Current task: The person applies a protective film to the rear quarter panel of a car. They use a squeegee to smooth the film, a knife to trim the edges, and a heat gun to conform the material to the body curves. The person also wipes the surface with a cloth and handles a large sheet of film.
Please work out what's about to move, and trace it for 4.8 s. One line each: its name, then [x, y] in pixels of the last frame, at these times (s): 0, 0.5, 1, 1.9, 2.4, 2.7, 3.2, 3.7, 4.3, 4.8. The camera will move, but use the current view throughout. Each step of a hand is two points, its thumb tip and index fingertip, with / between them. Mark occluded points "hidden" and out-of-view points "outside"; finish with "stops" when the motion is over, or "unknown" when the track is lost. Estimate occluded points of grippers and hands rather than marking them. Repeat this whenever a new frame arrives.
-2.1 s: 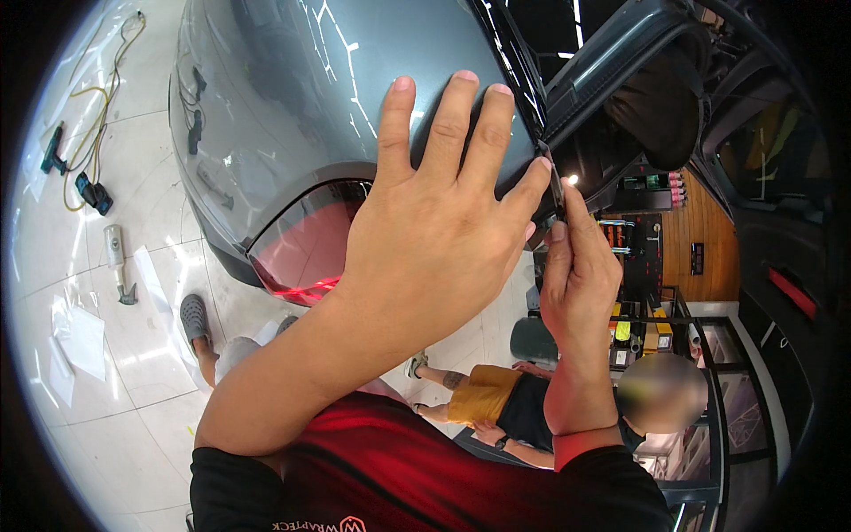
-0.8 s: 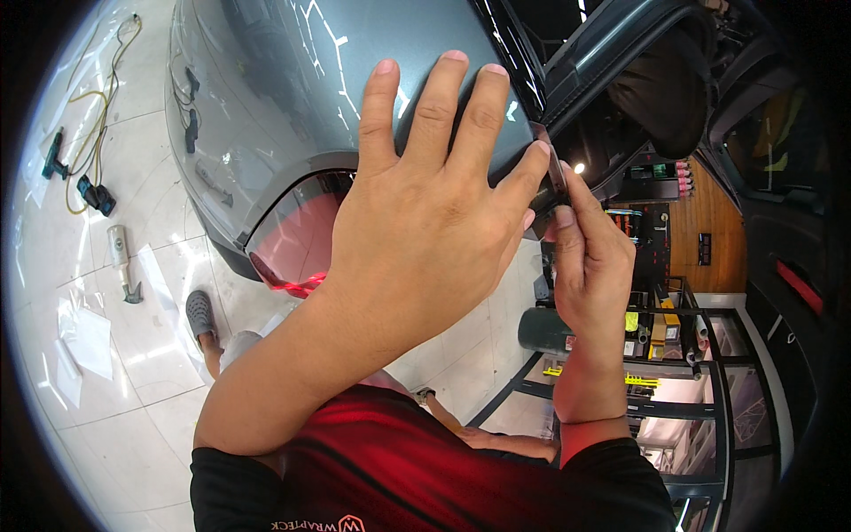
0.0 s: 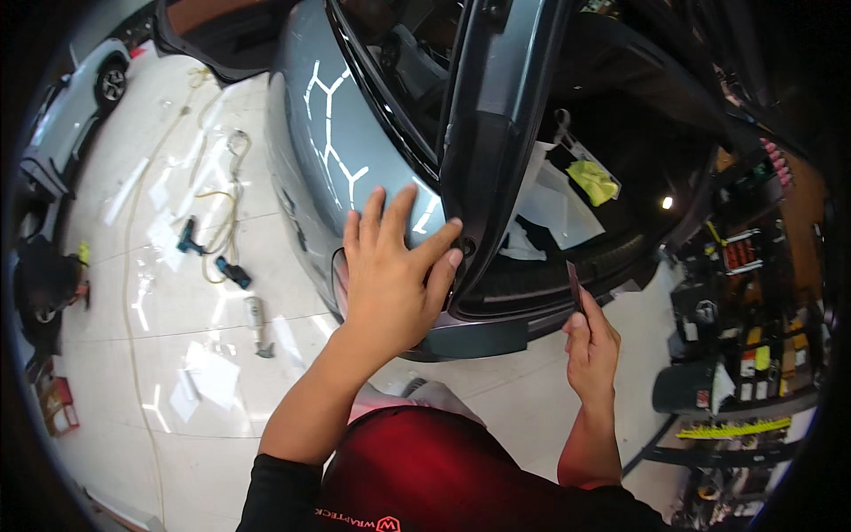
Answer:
small dark squeegee: [574, 285] [563, 331] [564, 335] [396, 382] [361, 371] hidden hidden hidden hidden hidden
rear car door with brown inner trim: [219, 37] [219, 37] [219, 37] [219, 37] [219, 37] [219, 37] [219, 37] outside outside outside
left hand: [449, 260]/[442, 220] [410, 188]/[391, 177] [412, 166]/[378, 143] [269, 336]/[256, 313] [176, 355]/[177, 345] [164, 273]/[166, 266] [136, 158]/[137, 151] [155, 10]/[150, 5] [159, 13]/[157, 17] [231, 3]/outside
right hand: [578, 317]/[578, 290] [570, 353]/[566, 335] [573, 357]/[566, 340] [416, 402]/[388, 365] [362, 384]/[358, 375] [299, 331]/[297, 328] [271, 280]/[272, 282] [222, 233]/[226, 239] [260, 108]/[277, 108] outside

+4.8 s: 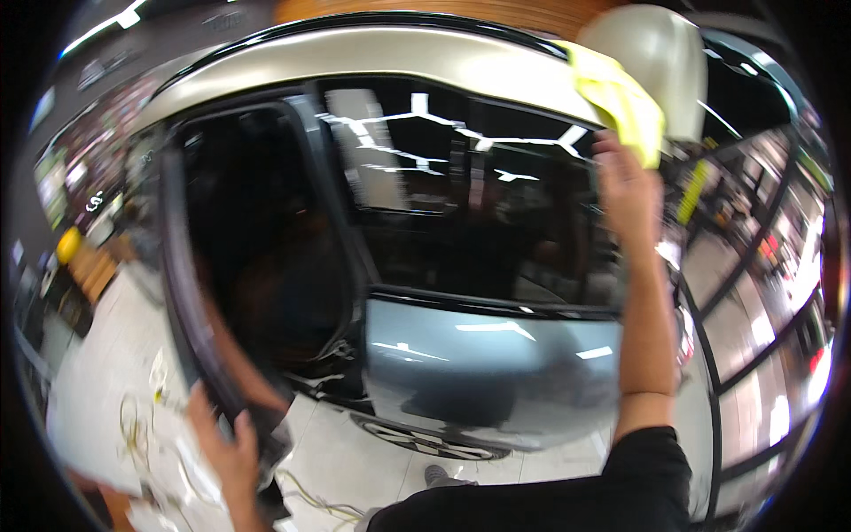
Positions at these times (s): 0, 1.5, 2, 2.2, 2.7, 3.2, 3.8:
rear car door with brown inner trim: [219, 332] [472, 329] stops
yellow microfiber cloth: [620, 100] [595, 342] [729, 341] [724, 333] [436, 323] [284, 243] [182, 214]
left hand: [237, 419]/[198, 384] [320, 423]/[317, 413] [324, 462]/[322, 459] [301, 473]/[298, 474] [338, 481]/[336, 479] [256, 513]/[259, 514] [189, 463]/[193, 464]
right hand: [603, 157]/[604, 141] [589, 296]/[566, 290] [736, 324]/[735, 321] [749, 334]/[743, 326] [409, 332]/[409, 306] [260, 246]/[259, 229] [159, 213]/[167, 210]

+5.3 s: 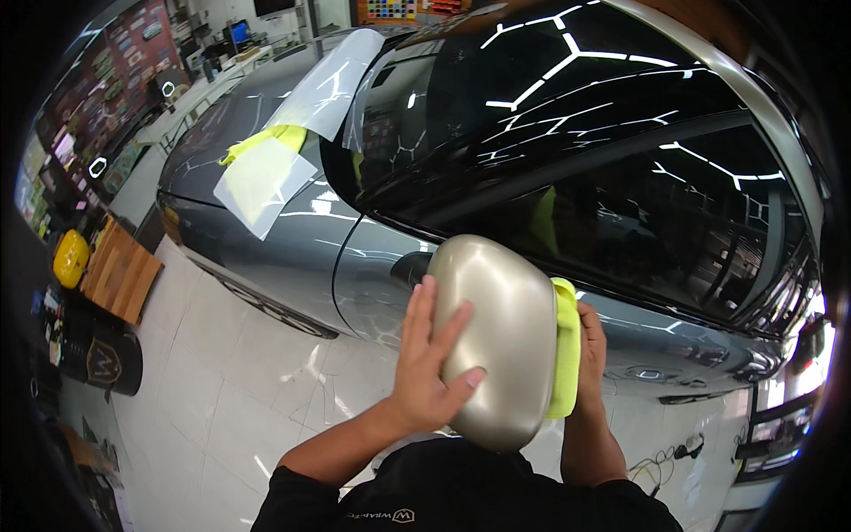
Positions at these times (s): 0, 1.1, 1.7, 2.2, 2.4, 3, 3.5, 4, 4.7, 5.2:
yellow microfiber cloth: [564, 348] [685, 107] [502, 172] [678, 107] [644, 122] [293, 101] [234, 120] stops
long sheet of protective film: [330, 86] [330, 86] [330, 86] [330, 86] [330, 86] [330, 86] [331, 75] [293, 7] [265, 235] [375, 99]
left hand: [478, 372]/[466, 307] [356, 270]/[360, 249] [495, 190]/[487, 135] [713, 99]/[720, 88] [666, 124]/[681, 103] [284, 98]/[285, 85] [284, 122]/[298, 100] [242, 15]/[251, 4] [203, 338]/[209, 333] [227, 149]/[263, 112]
right hand: [566, 318]/[556, 307] [681, 82]/[685, 61] [580, 174]/[579, 157] [585, 388]/[588, 377] [605, 426]/[612, 418] [369, 379]/[378, 375] [326, 327]/[343, 320] [295, 332]/[310, 329] [280, 224]/[275, 223] [285, 195]/[347, 174]

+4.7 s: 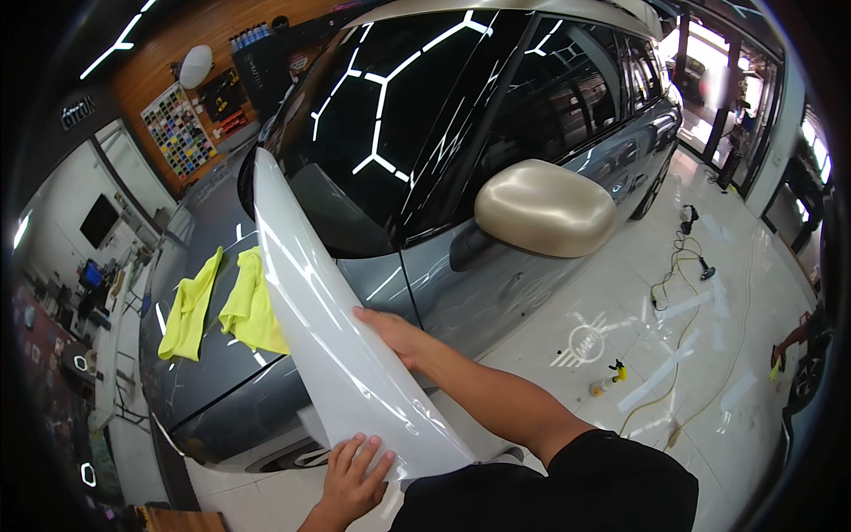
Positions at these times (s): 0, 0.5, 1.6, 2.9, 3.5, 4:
long sheet of protective film: [339, 346] [360, 157] [424, 130] [483, 141] [454, 140] [424, 134]
left hand: [383, 477]/[390, 459] [278, 268]/[266, 233] [365, 196]/[346, 202] [393, 237]/[376, 240] [353, 259]/[346, 257] [296, 314]/[297, 318]
right hand: [356, 313]/[341, 326] [383, 248]/[422, 193] [496, 57]/[497, 54] [557, 48]/[557, 54] [533, 60]/[536, 58] [493, 56]/[496, 50]

